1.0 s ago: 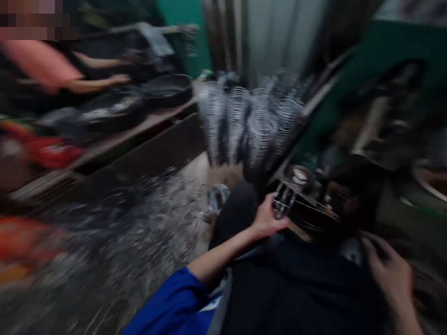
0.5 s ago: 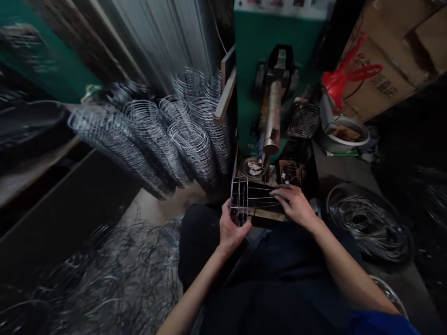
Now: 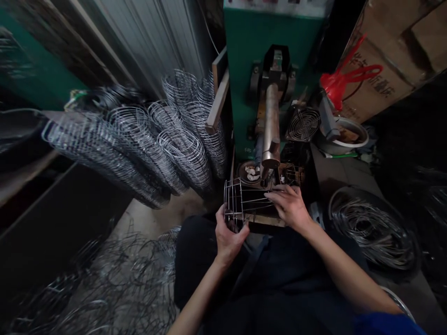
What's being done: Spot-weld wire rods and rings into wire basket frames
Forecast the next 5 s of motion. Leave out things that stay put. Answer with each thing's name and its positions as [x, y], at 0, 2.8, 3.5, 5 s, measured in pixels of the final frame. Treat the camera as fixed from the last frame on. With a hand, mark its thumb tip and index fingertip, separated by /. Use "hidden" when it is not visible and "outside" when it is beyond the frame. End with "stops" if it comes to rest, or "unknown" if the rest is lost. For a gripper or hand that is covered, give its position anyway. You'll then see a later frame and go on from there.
wire basket frame: [247, 202] [247, 212] [274, 271] [250, 208]
left hand: [246, 221]/[227, 204] [247, 247]/[242, 248] [245, 243]/[246, 260] [240, 220]/[237, 221]

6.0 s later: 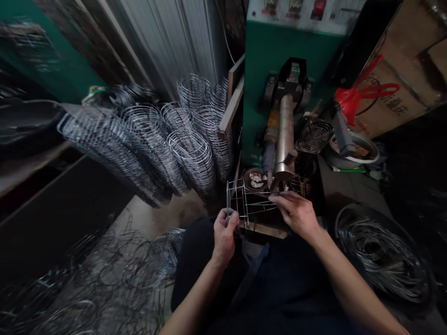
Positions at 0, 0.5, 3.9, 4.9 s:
wire basket frame: [249, 201] [250, 198] [213, 239] [264, 220]
left hand: [237, 212]/[234, 217] [236, 208]/[232, 214] [217, 233]/[216, 226] [257, 243]/[243, 215]
right hand: [281, 203]/[269, 200] [279, 200]/[267, 197] [373, 248]/[369, 244] [301, 222]/[311, 236]

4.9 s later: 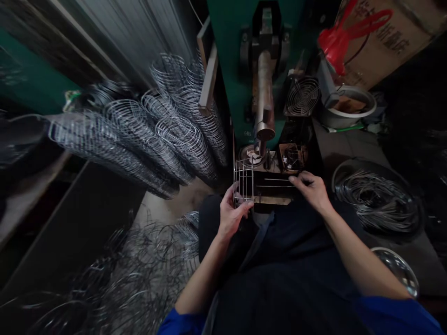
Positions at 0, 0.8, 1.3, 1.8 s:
wire basket frame: [257, 183] [258, 166] [259, 158] [259, 155]
left hand: [253, 202]/[239, 183] [258, 181]/[241, 168] [259, 172]/[244, 161] [260, 167]/[246, 157]
right hand: [290, 178]/[301, 189] [280, 165]/[290, 174] [281, 158]/[291, 166] [282, 154]/[291, 163]

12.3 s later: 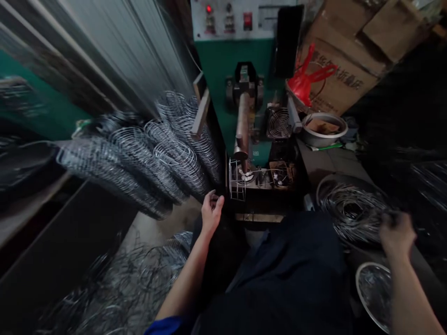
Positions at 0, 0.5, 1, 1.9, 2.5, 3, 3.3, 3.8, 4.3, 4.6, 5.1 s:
wire basket frame: [246, 180] [249, 177] [244, 187] [249, 193] [249, 185] [249, 182] [249, 181] [249, 180] [247, 203] [248, 236] [246, 213]
oval wire ring: hidden [338, 169] [306, 173] hidden hidden hidden hidden hidden hidden hidden hidden
left hand: [223, 197]/[217, 190] [251, 191]/[232, 175] [245, 204]/[232, 191] [247, 213]/[233, 199] [247, 203]/[232, 191] [247, 200]/[233, 187] [247, 199]/[233, 186] [246, 197]/[233, 184] [233, 221]/[220, 193] [229, 252]/[227, 226] [237, 230]/[227, 210]
right hand: [381, 215]/[384, 213] [341, 160]/[340, 160] [322, 159]/[326, 168] [271, 179]/[284, 187] [269, 173]/[282, 181] [268, 170]/[281, 178] [268, 169]/[281, 177] [269, 167]/[282, 175] [279, 191]/[284, 195] [273, 218]/[274, 215] [276, 207]/[278, 207]

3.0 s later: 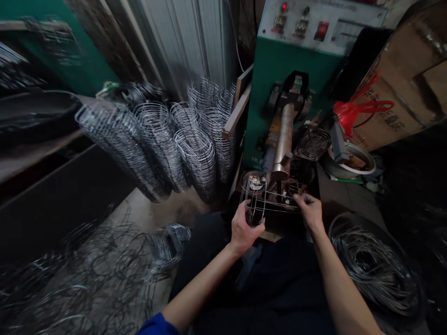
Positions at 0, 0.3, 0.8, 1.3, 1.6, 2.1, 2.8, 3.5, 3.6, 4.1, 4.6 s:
wire basket frame: [267, 199] [267, 198] [268, 197] [261, 223] [252, 259] [257, 233] [265, 205] [268, 199] stops
left hand: [262, 220]/[251, 201] [263, 218]/[251, 200] [263, 216]/[252, 198] [252, 249]/[239, 206] [233, 280]/[232, 242] [248, 255]/[237, 224] [264, 222]/[245, 196] [266, 212]/[249, 188] [266, 211]/[249, 187] [265, 214]/[250, 191] [265, 216]/[252, 195]
right hand: [294, 195]/[305, 207] [295, 193]/[306, 205] [296, 191]/[306, 204] [301, 222]/[303, 226] [285, 249]/[282, 243] [296, 241]/[295, 239] [289, 197]/[298, 206] [291, 190]/[302, 200] [291, 190]/[302, 200] [299, 193]/[303, 198] [294, 198]/[297, 206]

